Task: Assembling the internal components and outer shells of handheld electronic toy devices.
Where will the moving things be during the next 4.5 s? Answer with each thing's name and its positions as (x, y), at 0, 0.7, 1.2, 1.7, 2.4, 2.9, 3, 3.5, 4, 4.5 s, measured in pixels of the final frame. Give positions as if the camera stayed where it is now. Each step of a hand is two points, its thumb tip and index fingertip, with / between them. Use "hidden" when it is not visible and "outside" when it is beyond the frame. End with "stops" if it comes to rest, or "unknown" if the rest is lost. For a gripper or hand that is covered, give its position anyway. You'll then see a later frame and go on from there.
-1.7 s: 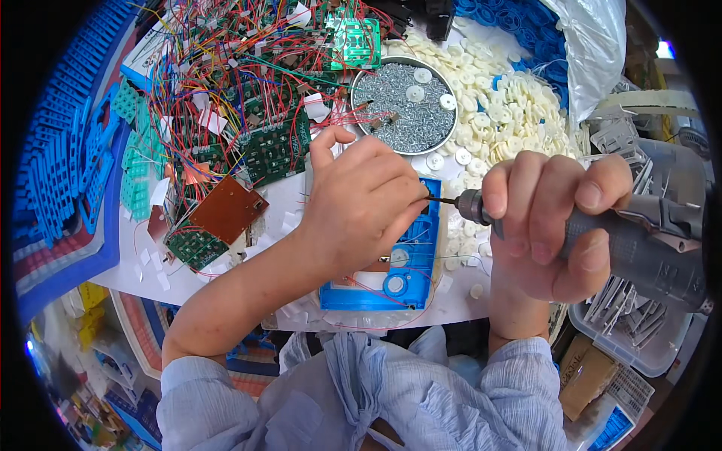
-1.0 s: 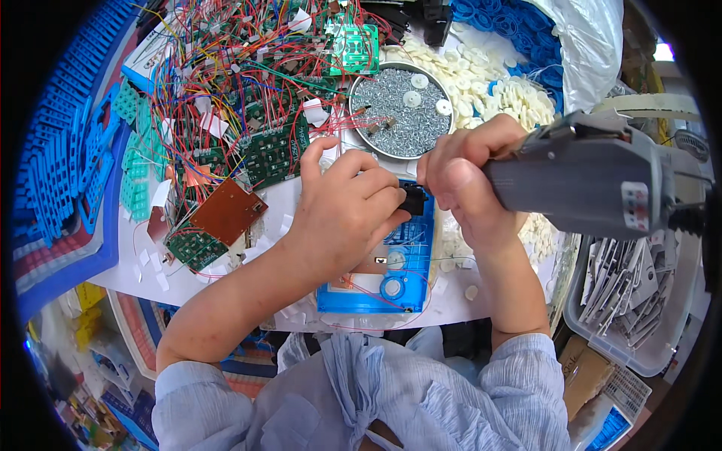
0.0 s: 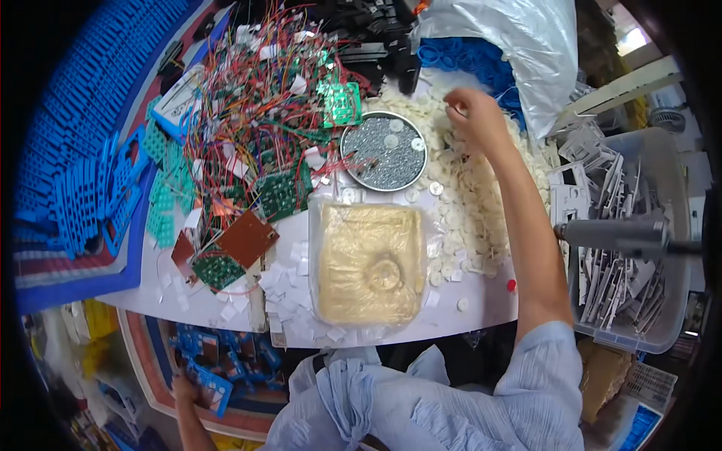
round blue plastic knob: hidden (424, 63) (380, 274) (387, 274) (389, 274) (389, 274) (389, 274) (389, 274) (389, 274) hidden
blue plastic panel with keypad holes: hidden hidden hidden hidden hidden (122, 167) (129, 166) (120, 145) (226, 239) (356, 248)
white printed faceplate: hidden hidden hidden hidden hidden hidden hidden hidden (567, 342) (389, 334)
left hand: (203, 385)/(184, 366) (292, 375)/(300, 347) (365, 299)/(373, 287) (368, 311)/(384, 289) (370, 309)/(385, 291) (130, 196)/(123, 180) (129, 187)/(123, 175) (114, 185)/(110, 171) (180, 316)/(189, 279) (298, 290)/(330, 271)
right hand: (449, 109)/(449, 101) (423, 80)/(428, 64) (399, 279)/(390, 261) (400, 274)/(398, 262) (558, 221)/(573, 211) (568, 238)/(577, 238) (571, 237)/(579, 238) (590, 251)/(593, 252) (597, 345)/(597, 344) (452, 317)/(430, 294)

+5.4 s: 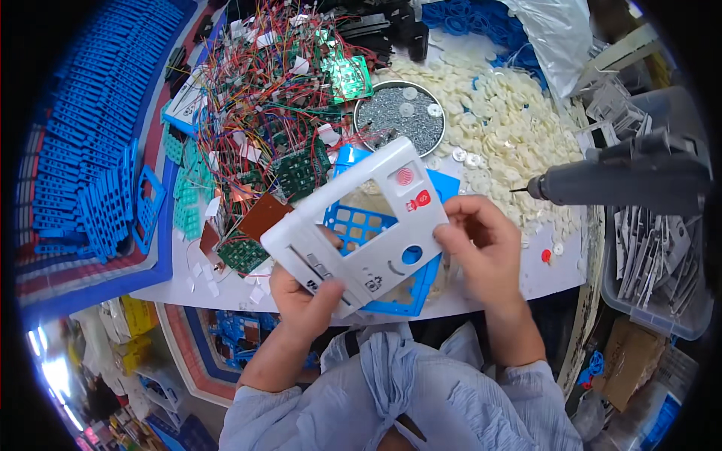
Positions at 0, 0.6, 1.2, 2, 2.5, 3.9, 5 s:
blue plastic panel with keypad holes: (381, 231) (396, 260) (382, 243) (378, 236) (366, 235) (368, 229) (360, 235)
white printed faceplate: (359, 228) (364, 263) (354, 262) (350, 249) (340, 259) (347, 263) (333, 265)
left hand: (322, 268)/(324, 236) (314, 283)/(316, 247) (305, 254)/(303, 233) (309, 251)/(301, 224) (296, 274)/(279, 238) (368, 254)/(320, 195) (357, 269)/(328, 190)
right hand: (436, 234)/(439, 208) (447, 257)/(464, 198) (426, 281)/(405, 233) (411, 279)/(395, 227) (390, 310)/(393, 225) (387, 284)/(393, 255) (370, 294)/(394, 271)

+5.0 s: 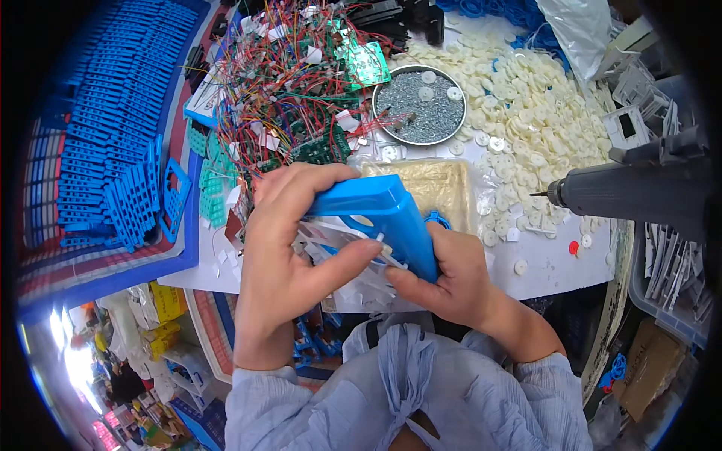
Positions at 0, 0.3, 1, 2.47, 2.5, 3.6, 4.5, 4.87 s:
blue plastic panel with keypad holes: (375, 220) (371, 220) (365, 227) (417, 224) stops
white printed faceplate: (347, 250) (349, 249) (348, 249) (413, 188) stops
small white plastic disc: hidden hidden hidden hidden hidden (422, 250) (418, 222) (426, 223)
left hand: (368, 254)/(338, 175) (353, 245)/(341, 185) (353, 242)/(343, 186) (384, 256)/(395, 228) (389, 261)/(400, 231) (428, 282)/(428, 270) (408, 257)/(426, 239) (407, 260)/(429, 242)
right hand: (384, 280)/(410, 258) (380, 276)/(408, 256) (370, 276)/(398, 257) (460, 261)/(454, 208) (462, 257)/(455, 209) (447, 261)/(451, 254) (443, 235)/(458, 237) (443, 223)/(454, 211)

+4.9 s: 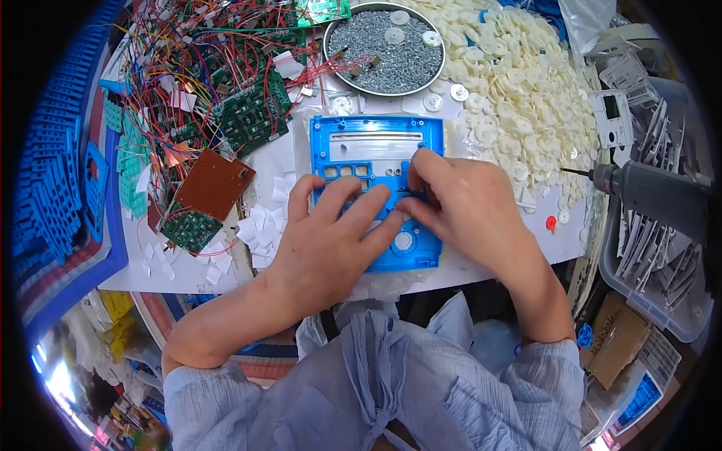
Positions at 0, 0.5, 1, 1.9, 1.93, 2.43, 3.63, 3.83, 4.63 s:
gray electric screwdriver: (654, 192) (654, 192) (654, 192) (645, 148) (644, 149) (652, 158) (645, 194) (633, 264) (601, 269)
small white plastic disc: (405, 207) (418, 208) (423, 208) (421, 207) (421, 207) (428, 212) (418, 214) (414, 214) (403, 213)
left hand: (366, 241)/(393, 219) (370, 247)/(401, 220) (373, 253)/(402, 220) (373, 254)/(397, 224) (372, 253)/(395, 223) (370, 242)/(397, 220) (441, 110)/(432, 101) (418, 234)/(423, 226) (389, 263)/(396, 227)
right hand: (411, 196)/(426, 181) (483, 224)/(499, 224) (587, 186)/(593, 182) (664, 145)/(639, 66) (662, 147)/(639, 68) (663, 156)/(644, 77) (619, 225)/(619, 103) (606, 335)/(637, 236) (539, 323)/(549, 228)

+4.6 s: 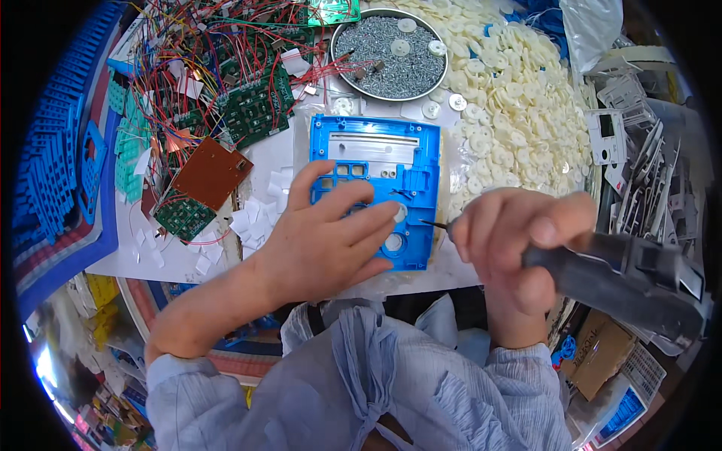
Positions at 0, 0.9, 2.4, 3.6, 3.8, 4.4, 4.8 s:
gray electric screwdriver: (587, 271) (591, 251) (639, 186) stops
blue plastic panel with keypad holes: (375, 192) (370, 193) (339, 208) (376, 195) (374, 195) (359, 194) (352, 202)
white printed faceplate: (372, 150) (366, 151) (338, 159) (352, 235) (350, 234) (354, 147) (333, 247)
green rubber keypad: hidden hidden (192, 215) (342, 192) (340, 192) (321, 193) (318, 202)
brown circuit board with wires: (211, 175) (211, 175) (211, 175) (211, 175) (211, 175) (211, 175) (84, 169)
left hand: (378, 263)/(388, 228) (367, 256)/(369, 242) (176, 235)/(180, 216) (312, 239)/(323, 217) (312, 239)/(324, 217) (194, 186)/(184, 188) (87, 206)/(88, 208)
right hand: (526, 319)/(538, 230) (521, 291)/(545, 160) (486, 263)/(483, 194) (350, 179)/(341, 160) (355, 183)/(348, 151) (342, 247)/(330, 214) (309, 214)/(296, 194)

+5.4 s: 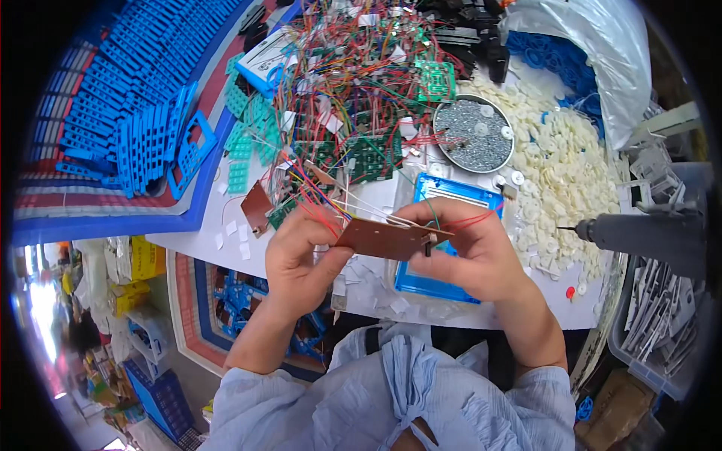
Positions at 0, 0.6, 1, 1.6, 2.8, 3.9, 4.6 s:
brown circuit board with wires: (389, 238) (360, 216) (399, 273) (374, 276) (317, 257) (353, 273) (325, 288)
left hand: (349, 251)/(335, 245) (326, 221)/(353, 191) (377, 279)/(385, 254) (359, 279)/(364, 259) (284, 245)/(296, 206) (319, 252)/(341, 207) (304, 249)/(333, 230)
right hand: (409, 265)/(397, 218) (419, 284)/(400, 271) (464, 292)/(452, 257) (407, 279)/(407, 271) (392, 286)/(372, 235) (395, 279)/(372, 265) (350, 298)/(342, 287)

